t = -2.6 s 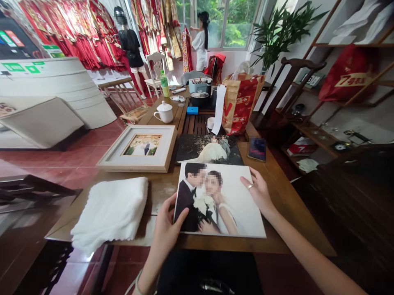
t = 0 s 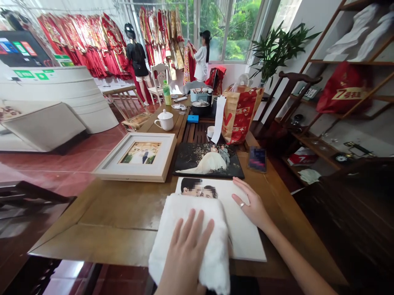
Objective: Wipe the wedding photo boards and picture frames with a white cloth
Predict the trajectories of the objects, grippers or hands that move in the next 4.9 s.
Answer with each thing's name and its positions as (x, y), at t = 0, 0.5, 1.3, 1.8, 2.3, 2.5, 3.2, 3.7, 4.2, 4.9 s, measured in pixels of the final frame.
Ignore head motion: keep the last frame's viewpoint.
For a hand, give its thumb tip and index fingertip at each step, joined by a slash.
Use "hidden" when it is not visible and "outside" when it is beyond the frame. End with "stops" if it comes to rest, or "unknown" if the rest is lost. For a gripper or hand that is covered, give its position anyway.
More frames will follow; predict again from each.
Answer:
folded white cloth: (192, 239) (195, 199) (195, 194) (186, 234) (194, 208) (199, 253) (223, 249) (214, 208) (220, 235) (191, 222)
left hand: (186, 272)/(212, 221) (201, 215)/(212, 183) (203, 205)/(210, 179) (183, 264)/(204, 216) (199, 229)/(212, 193) (195, 293)/(221, 231) (249, 293)/(246, 230) (233, 234)/(227, 191) (242, 265)/(237, 214) (189, 250)/(208, 209)
right hand: (233, 194)/(232, 181) (234, 193)/(229, 182) (234, 194)/(230, 182) (234, 194)/(230, 182) (235, 193)/(230, 182) (235, 193)/(230, 182) (239, 191)/(231, 181) (241, 190)/(232, 181) (238, 193)/(230, 183) (233, 196)/(229, 182)

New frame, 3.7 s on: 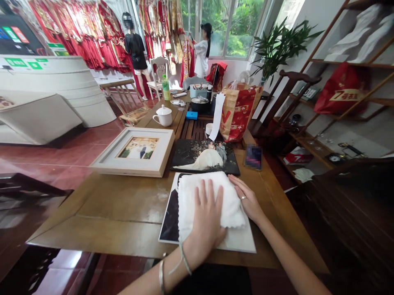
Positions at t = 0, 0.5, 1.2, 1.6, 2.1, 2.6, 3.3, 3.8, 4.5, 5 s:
folded white cloth: (209, 203) (214, 228) (187, 216) (188, 205) (208, 235) (189, 213) (189, 192) (177, 226) (199, 241) (205, 190)
left hand: (227, 228)/(222, 187) (234, 256)/(231, 208) (184, 241)/(204, 204) (187, 226)/(203, 191) (210, 265)/(232, 222) (190, 238)/(208, 202) (189, 210)/(204, 181) (174, 258)/(195, 215) (195, 280)/(218, 223) (216, 211)/(219, 180)
right hand: (236, 186)/(227, 177) (233, 189)/(225, 180) (228, 192)/(225, 179) (229, 200)/(227, 183) (232, 197)/(227, 184) stops

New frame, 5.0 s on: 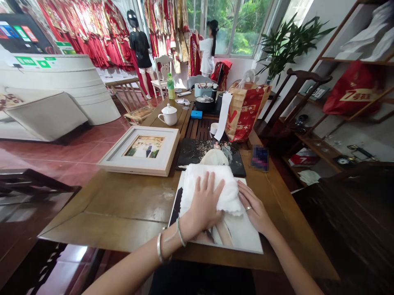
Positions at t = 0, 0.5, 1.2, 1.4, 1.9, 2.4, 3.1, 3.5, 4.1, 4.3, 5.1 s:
folded white cloth: (210, 190) (222, 212) (218, 201) (219, 195) (228, 243) (200, 232) (189, 210) (196, 200) (191, 242) (199, 212) (184, 224)
left hand: (221, 212)/(224, 181) (242, 239)/(237, 196) (235, 225)/(231, 188) (235, 216)/(233, 182) (250, 265)/(247, 224) (197, 265)/(219, 214) (187, 239)/(207, 200) (194, 223)/(212, 191) (184, 280)/(213, 228) (199, 242)/(217, 202) (183, 256)/(200, 212)
right hand: (240, 197)/(233, 184) (244, 197)/(238, 182) (243, 199)/(239, 181) (243, 199)/(241, 181) (247, 194)/(239, 181) (237, 198)/(234, 183) stops

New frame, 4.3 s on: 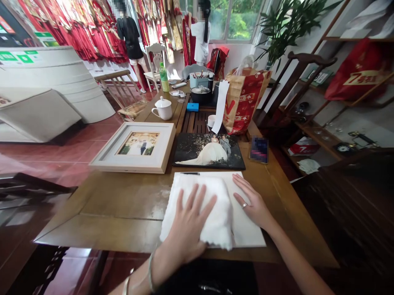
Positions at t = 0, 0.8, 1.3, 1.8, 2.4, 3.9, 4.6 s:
folded white cloth: (198, 208) (183, 220) (195, 188) (198, 206) (190, 227) (191, 187) (201, 187)
left hand: (199, 237)/(216, 197) (183, 252)/(199, 208) (204, 202)/(210, 174) (202, 231)/(215, 195) (184, 262)/(208, 213) (194, 205)/(205, 175) (206, 205)/(214, 174)

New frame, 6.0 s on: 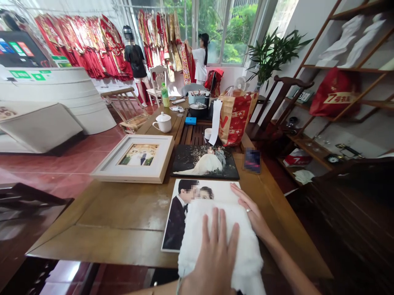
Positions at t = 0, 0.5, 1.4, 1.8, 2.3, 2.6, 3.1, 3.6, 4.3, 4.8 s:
folded white cloth: (220, 243) (216, 213) (201, 248) (201, 197) (183, 244) (188, 201) (160, 255) (192, 200) (194, 218) (188, 232)
left hand: (241, 289)/(238, 227) (235, 240)/(230, 197) (216, 292)/(226, 229) (210, 214)/(215, 183) (166, 279)/(204, 230) (191, 220)/(202, 187) outside/(177, 242) (195, 219)/(207, 188) (191, 245)/(210, 205) (180, 265)/(206, 216)
right hand: (238, 198)/(231, 186) (239, 200)/(233, 185) (233, 200)/(228, 187) (229, 202)/(228, 187) stops

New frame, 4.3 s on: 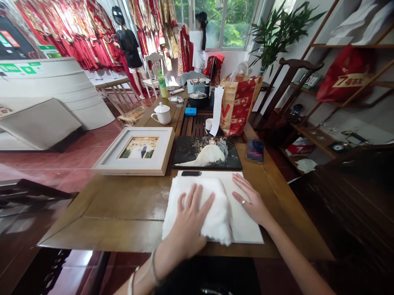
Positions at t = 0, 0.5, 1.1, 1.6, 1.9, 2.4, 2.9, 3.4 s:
folded white cloth: (197, 208) (192, 221) (202, 187) (217, 226) (208, 191) (221, 239) (220, 208) (209, 190)
left hand: (195, 233)/(213, 195) (185, 250)/(209, 206) (212, 203)/(217, 175) (233, 261)/(234, 211) (223, 212)/(222, 179) (228, 264)/(242, 227) (239, 236)/(236, 196) (224, 209)/(222, 179)
right hand: (233, 192)/(230, 178) (233, 192)/(229, 177) (233, 192)/(230, 177) (239, 189)/(231, 177) (238, 189)/(231, 176) (243, 186)/(232, 177) (245, 186)/(236, 174) (238, 189)/(234, 174)

